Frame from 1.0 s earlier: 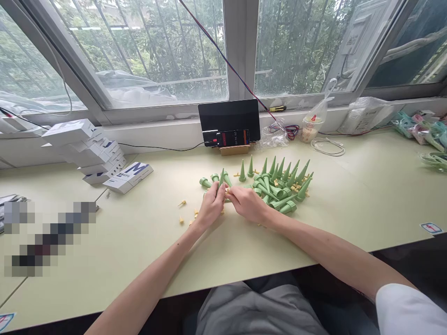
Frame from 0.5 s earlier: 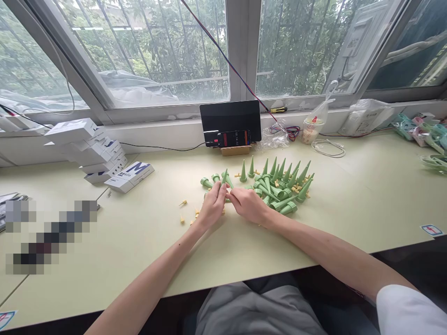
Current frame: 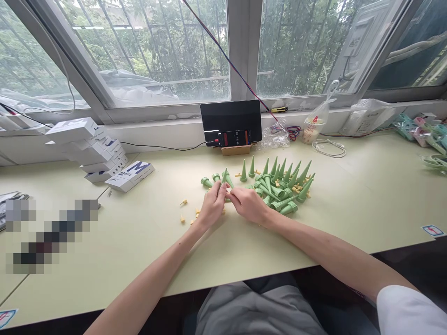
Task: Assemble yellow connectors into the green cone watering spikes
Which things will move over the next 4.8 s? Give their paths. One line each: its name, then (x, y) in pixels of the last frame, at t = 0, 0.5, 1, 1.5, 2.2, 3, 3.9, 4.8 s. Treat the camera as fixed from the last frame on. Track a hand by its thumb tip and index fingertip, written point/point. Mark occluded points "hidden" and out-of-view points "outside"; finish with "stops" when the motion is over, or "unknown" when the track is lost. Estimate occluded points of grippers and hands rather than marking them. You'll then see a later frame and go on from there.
green cone watering spike: (224, 180) (224, 180) (222, 182) (221, 181) (222, 181) (220, 184) (221, 188) (221, 188)

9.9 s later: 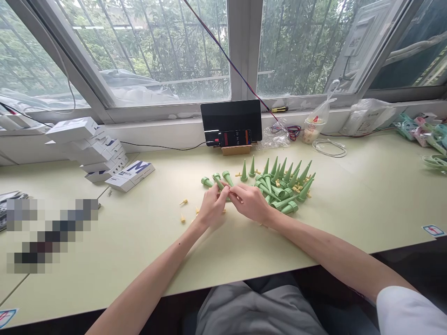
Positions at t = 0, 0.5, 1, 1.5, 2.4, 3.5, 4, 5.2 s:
green cone watering spike: (221, 187) (223, 187) (223, 187) (226, 183) (227, 186) (228, 188) (227, 188) (231, 182)
right hand: (230, 192)/(232, 200) (234, 191)/(234, 199) (231, 191)/(237, 200) (233, 187)/(239, 198) (232, 191)/(240, 199) (233, 186)/(242, 201) (234, 187)/(237, 199) (236, 180)/(245, 196)

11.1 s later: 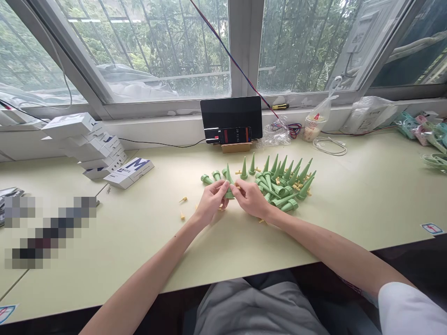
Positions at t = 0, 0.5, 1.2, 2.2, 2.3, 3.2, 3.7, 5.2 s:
green cone watering spike: (229, 183) (231, 183) (234, 181) (235, 180) (235, 180) (229, 183) (227, 186) (228, 204)
left hand: (232, 182)/(231, 192) (232, 183)/(231, 196) (235, 186)/(229, 200) (234, 187)/(231, 203) (235, 186)/(231, 202) (231, 181)/(229, 193) (229, 182)/(228, 189) (222, 184)/(224, 185)
right hand: (231, 187)/(243, 195) (231, 190)/(244, 197) (233, 193)/(243, 200) (234, 192)/(243, 203) (234, 191)/(243, 203) (233, 184)/(244, 197) (238, 180)/(239, 187) (237, 185)/(239, 191)

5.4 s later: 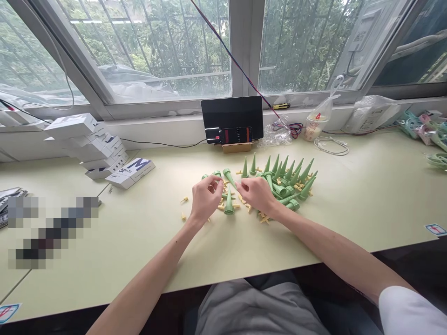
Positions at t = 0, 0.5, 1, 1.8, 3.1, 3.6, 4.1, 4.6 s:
left hand: (222, 184)/(224, 185) (222, 184)/(224, 185) (220, 185)/(221, 188) (223, 199)/(221, 203) (231, 190)/(231, 189) stops
right hand: (238, 183)/(247, 194) (247, 180)/(253, 189) (245, 179)/(242, 176) (244, 180)/(242, 181) (234, 185)/(232, 192) (233, 188)/(232, 195) stops

